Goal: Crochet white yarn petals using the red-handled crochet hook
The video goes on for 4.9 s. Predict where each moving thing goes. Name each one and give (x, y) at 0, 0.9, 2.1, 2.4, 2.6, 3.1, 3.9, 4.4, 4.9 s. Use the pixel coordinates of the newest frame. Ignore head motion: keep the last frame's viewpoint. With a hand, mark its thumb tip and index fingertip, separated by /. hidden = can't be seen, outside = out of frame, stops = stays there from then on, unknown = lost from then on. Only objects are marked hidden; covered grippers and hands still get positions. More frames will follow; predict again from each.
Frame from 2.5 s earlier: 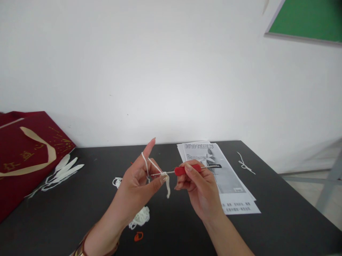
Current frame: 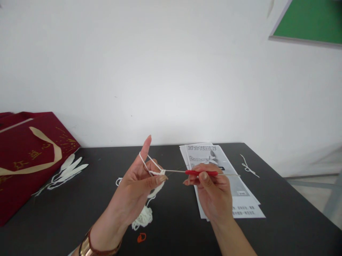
red-handled crochet hook: (202, 174) (202, 170) (191, 184) (203, 178) (208, 178) (211, 177) (195, 169) (197, 170) (198, 170)
white crocheted yarn petal: (159, 185) (162, 181) (167, 187) (166, 188) (164, 190) (158, 194) (169, 189) (169, 191) (168, 193)
left hand: (165, 173)/(150, 138) (167, 177)/(154, 139) (170, 175)/(164, 149) (168, 177)/(160, 144) (166, 177)/(159, 144) (163, 183)/(164, 146) (176, 179)/(166, 146) stops
right hand: (201, 171)/(197, 170) (203, 166)/(199, 168) (187, 184)/(182, 179) (201, 178)/(198, 175) (207, 175)/(202, 174) (213, 174)/(208, 175) (196, 164)/(191, 167) (198, 164)/(192, 168) (198, 164)/(193, 169)

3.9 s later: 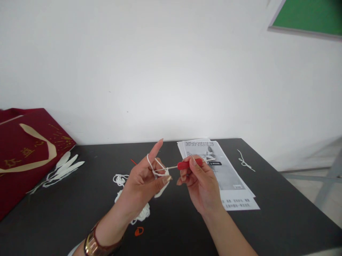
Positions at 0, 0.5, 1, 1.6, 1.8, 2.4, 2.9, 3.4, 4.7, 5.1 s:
red-handled crochet hook: (190, 164) (192, 164) (193, 164) (194, 174) (175, 191) (192, 167) (203, 168) (212, 173) (196, 197) (189, 188)
white crocheted yarn petal: (164, 184) (164, 186) (163, 188) (163, 185) (163, 188) (165, 198) (166, 202) (167, 199) (164, 179) (164, 179)
left hand: (171, 174)/(161, 141) (171, 175)/(160, 140) (171, 176)/(160, 141) (169, 170)/(155, 142) (167, 170)/(154, 142) (172, 181)/(164, 147) (176, 184)/(168, 150) (176, 181)/(167, 149) (166, 166)/(149, 143) (163, 167)/(144, 142)
right hand: (192, 158)/(187, 161) (193, 158)/(187, 163) (194, 158)/(189, 163) (188, 173)/(182, 170) (173, 192)/(165, 184) (194, 162)/(190, 167) (206, 162)/(201, 169) (214, 171)/(207, 175) (189, 197)/(181, 189) (186, 188)/(179, 183)

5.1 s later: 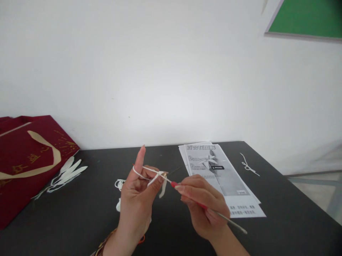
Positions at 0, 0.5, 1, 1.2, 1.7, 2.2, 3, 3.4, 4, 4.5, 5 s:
red-handled crochet hook: (189, 195) (184, 200) (193, 182) (187, 193) (186, 208) (195, 208) (205, 178) (196, 172) (194, 171) (201, 173) (203, 174)
white crocheted yarn petal: (164, 185) (162, 181) (167, 183) (167, 186) (164, 192) (161, 189) (166, 183) (164, 191) (162, 182) (162, 185) (166, 186)
left hand: (163, 173)/(144, 148) (159, 172)/(152, 148) (162, 174)/(149, 145) (163, 178)/(152, 144) (161, 179)/(150, 144) (160, 179)/(151, 145) (161, 191)/(163, 152) (163, 182)/(162, 148) (168, 179)/(163, 152) (164, 174)/(160, 148) (158, 177)/(164, 154)
right hand: (185, 195)/(178, 190) (182, 198)/(172, 192) (189, 186)/(184, 181) (184, 194)/(176, 189) (185, 205)/(174, 198) (191, 206)/(181, 198) (205, 170)/(199, 176) (198, 167)/(192, 171) (195, 165)/(189, 169) (201, 169)/(195, 172) (204, 169)/(198, 172)

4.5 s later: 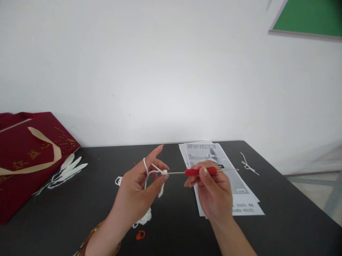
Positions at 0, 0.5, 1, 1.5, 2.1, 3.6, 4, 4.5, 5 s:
red-handled crochet hook: (201, 171) (203, 172) (204, 171) (202, 171) (202, 170) (194, 182) (195, 179) (190, 173) (189, 167)
white crocheted yarn petal: (162, 183) (166, 184) (167, 184) (165, 180) (167, 170) (162, 174) (161, 170) (166, 177) (167, 175)
left hand: (165, 172)/(160, 146) (158, 174)/(164, 152) (156, 175)/(165, 155) (157, 176)/(166, 155) (162, 177)/(159, 147) (163, 168)/(161, 149) (162, 168)/(165, 152) (167, 171)/(166, 152) (165, 170)/(165, 154)
right hand: (202, 167)/(195, 170) (204, 167)/(199, 170) (205, 166)/(198, 169) (202, 165)/(196, 168) (202, 162)/(197, 166) (191, 181)/(185, 182) (194, 178)/(187, 178) (188, 171)/(183, 171) (191, 161)/(187, 163)

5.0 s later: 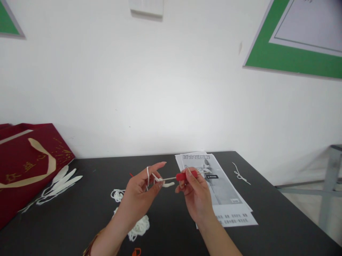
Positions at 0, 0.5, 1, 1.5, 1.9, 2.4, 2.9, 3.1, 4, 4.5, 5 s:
red-handled crochet hook: (186, 176) (190, 176) (194, 177) (196, 180) (202, 191) (201, 187) (201, 188) (200, 188) (199, 183) (200, 179) (200, 180)
white crocheted yarn petal: (166, 184) (163, 194) (165, 189) (167, 179) (170, 180) (170, 182) (172, 178) (172, 182) (163, 197) stops
left hand: (165, 179)/(164, 164) (163, 180)/(162, 162) (161, 177)/(162, 162) (159, 178)/(162, 161) (157, 180)/(159, 160) (158, 182)/(157, 159) (163, 185)/(161, 162) (163, 182)/(161, 161) (166, 182)/(162, 162) (168, 183)/(163, 163) (168, 184)/(165, 164)
right hand: (187, 170)/(184, 172) (191, 170)/(188, 172) (195, 171)/(191, 174) (198, 175)/(193, 178) (204, 191)/(198, 190) (204, 185)/(199, 186) (204, 186)/(198, 186) (202, 185)/(197, 186) (197, 176)/(196, 179) (199, 171)/(197, 181) (200, 171)/(197, 180)

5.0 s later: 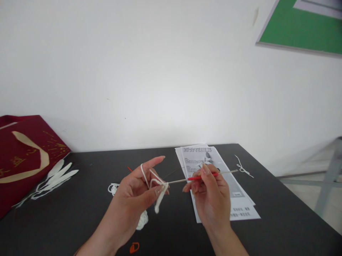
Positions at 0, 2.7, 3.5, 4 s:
red-handled crochet hook: (203, 176) (179, 226) (196, 183) (203, 186)
left hand: (165, 181)/(162, 159) (156, 178)/(150, 152) (158, 175)/(151, 153) (158, 175)/(146, 150)
right hand: (202, 166)/(200, 176) (178, 224)/(174, 217) (198, 179)/(193, 181) (202, 176)/(199, 182)

